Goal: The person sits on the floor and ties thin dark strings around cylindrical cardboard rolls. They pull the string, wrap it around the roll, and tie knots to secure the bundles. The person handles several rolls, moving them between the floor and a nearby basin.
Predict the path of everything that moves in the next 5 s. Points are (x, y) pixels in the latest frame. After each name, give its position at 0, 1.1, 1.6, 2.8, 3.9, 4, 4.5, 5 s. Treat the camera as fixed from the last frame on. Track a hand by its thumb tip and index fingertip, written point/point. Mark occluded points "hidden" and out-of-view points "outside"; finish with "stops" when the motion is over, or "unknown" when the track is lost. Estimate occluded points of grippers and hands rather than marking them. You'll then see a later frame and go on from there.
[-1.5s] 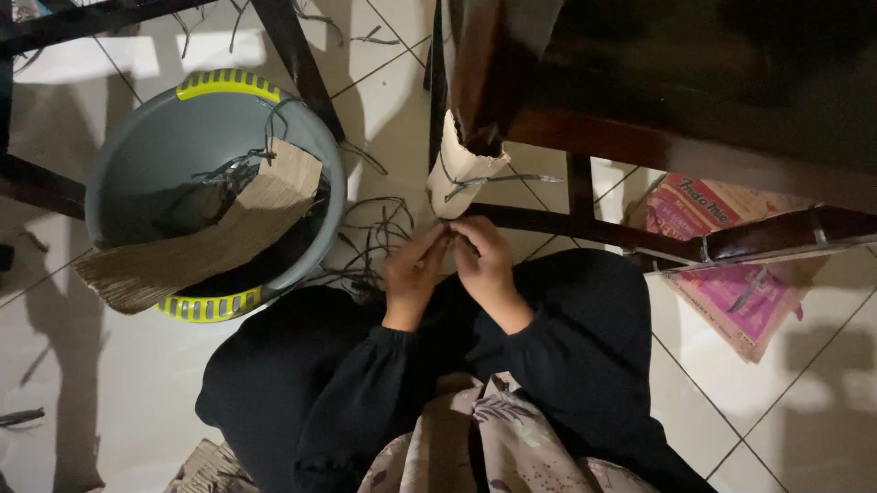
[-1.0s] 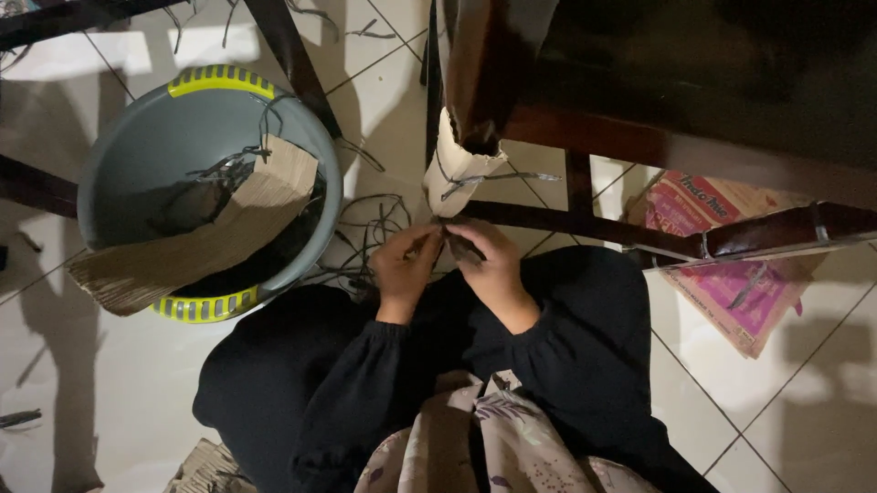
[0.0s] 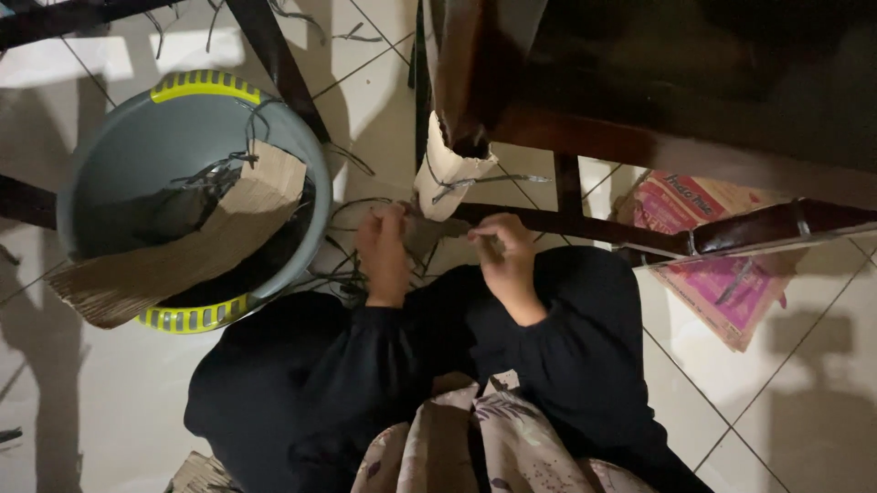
dark plastic string: (436, 223) (453, 214) stops
dark plastic string: hidden hidden (372, 256) (395, 274) (380, 249) (387, 252) (451, 228) (490, 206)
left hand: (391, 205)/(402, 208) (421, 340)/(404, 345) (413, 329)/(397, 331) (379, 257)/(370, 246) (342, 246)/(354, 259) (339, 257)/(334, 267) (435, 224)/(413, 177) (473, 193)/(442, 166)
right hand: (475, 229)/(472, 234) (391, 287)/(387, 284) (369, 275)/(380, 264) (409, 278)/(411, 264) (436, 258)/(431, 255) (454, 256)/(451, 256) (487, 232)/(489, 200) (515, 201)/(517, 176)

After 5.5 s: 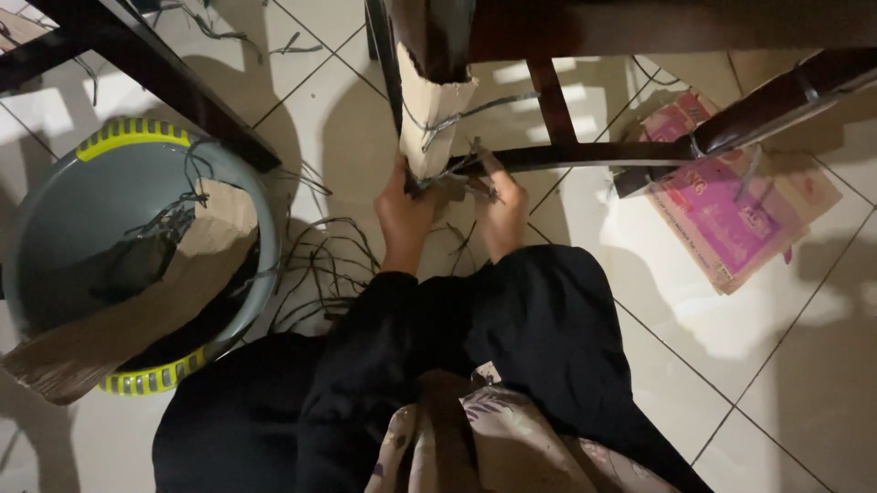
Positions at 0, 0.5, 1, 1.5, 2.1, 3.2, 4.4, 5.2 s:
dark plastic string: (463, 189) (451, 232) (436, 237) (446, 223) (478, 194) (479, 197) (468, 195) (424, 202)
left hand: (435, 178)/(398, 150) (434, 178)/(390, 142) (433, 236)/(430, 238) (397, 215)/(402, 218) (431, 269)/(423, 283) (422, 270)/(421, 273) (418, 250)/(420, 246) (392, 201)/(380, 184)
right hand: (477, 183)/(481, 154) (467, 228)/(459, 217) (439, 247)/(435, 251) (489, 227)/(487, 224) (518, 208)/(520, 203) (515, 197)/(506, 200) (481, 180)/(476, 174) (484, 194)/(482, 201)

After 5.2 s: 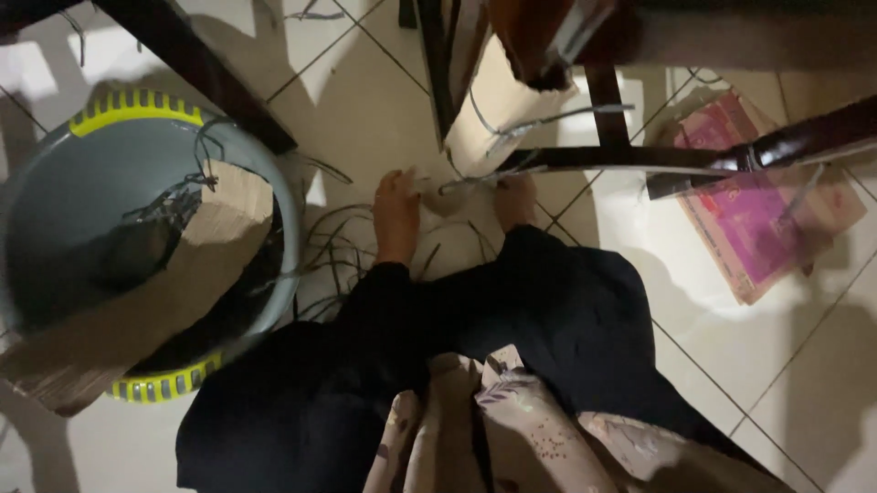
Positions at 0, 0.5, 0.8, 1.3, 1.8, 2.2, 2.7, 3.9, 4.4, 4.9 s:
dark plastic string: (445, 190) (435, 183) (424, 177) (457, 226) (463, 228) (464, 227) (457, 223) (458, 208) (463, 212) (463, 219)
left hand: (415, 188)/(401, 169) (390, 182)/(396, 186) (381, 194)/(385, 193) (437, 243)/(448, 240) (457, 231)/(465, 226) (457, 224)/(467, 220) (448, 216)/(444, 206) (417, 215)/(432, 214) (426, 210)/(441, 206) (435, 213)/(437, 207)
right hand: (506, 183)/(505, 191) (492, 192)/(497, 199) (480, 186)/(480, 193) (473, 219)/(466, 221) (470, 237)/(469, 255) (468, 228)/(466, 222) (462, 223)/(451, 229) (491, 207)/(483, 203) (488, 211)/(483, 212) (487, 220)/(480, 223)

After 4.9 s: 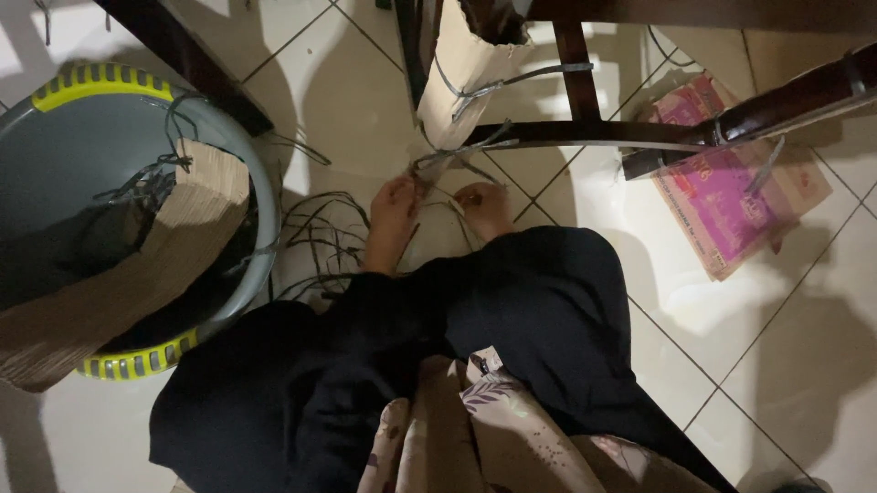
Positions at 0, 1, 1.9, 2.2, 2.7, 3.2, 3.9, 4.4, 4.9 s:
left hand: (409, 184)/(412, 179) (425, 189)/(424, 189) (431, 190)/(429, 187) (428, 188)/(426, 184) stops
right hand: (463, 194)/(456, 197) (448, 180)/(440, 183) (438, 185)/(437, 199) (429, 191)/(437, 199) (448, 184)/(445, 191) (456, 185)/(461, 172) (438, 191)/(433, 190) (441, 178)/(433, 191) (430, 184)/(431, 188)

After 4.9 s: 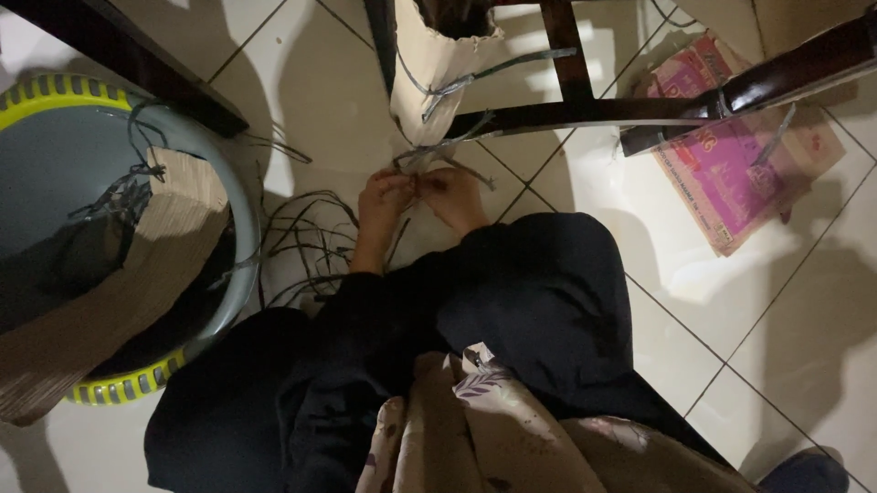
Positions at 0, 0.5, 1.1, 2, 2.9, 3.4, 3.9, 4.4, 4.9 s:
left hand: (411, 181)/(408, 174) (412, 183)/(411, 178) (407, 182)/(407, 174) (405, 178)/(405, 184) (411, 181)/(391, 174) (414, 180)/(403, 180) (404, 185)/(403, 182) (406, 205)/(390, 198) (393, 318)/(384, 321)
right hand: (415, 181)/(417, 184) (424, 180)/(420, 180) (416, 180)/(414, 182) (416, 179)/(418, 188) (419, 185)/(422, 180) (423, 187)/(419, 179) (435, 181)/(426, 179) (423, 215)/(435, 223) (360, 225)/(360, 224)

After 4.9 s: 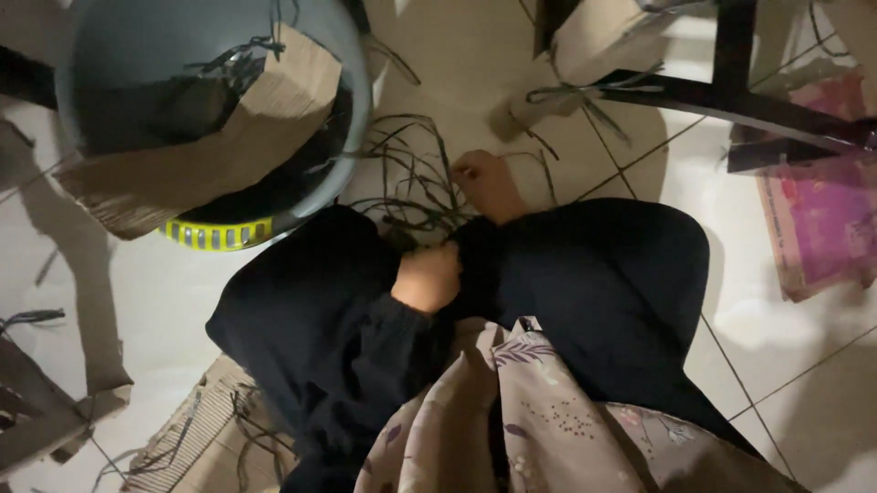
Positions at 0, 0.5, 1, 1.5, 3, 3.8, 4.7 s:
long corrugated cardboard piece: (219, 162) (219, 162) (219, 162) (219, 162) (480, 139) (601, 146) (416, 148)
small dark-handled knife: hidden hidden (390, 213) (268, 163) (254, 172) stops
left hand: (455, 267)/(447, 267) (443, 245)/(429, 256) (372, 216)/(358, 243) (330, 235)/(312, 225) (422, 235)/(414, 200) (498, 268)/(509, 251) (439, 316)/(450, 305)
right hand: (452, 169)/(450, 168) (405, 169)/(401, 164) (390, 208)/(381, 202) (264, 172)/(275, 148) (499, 174)/(493, 186) (581, 200)/(567, 219) (479, 195)/(479, 211)

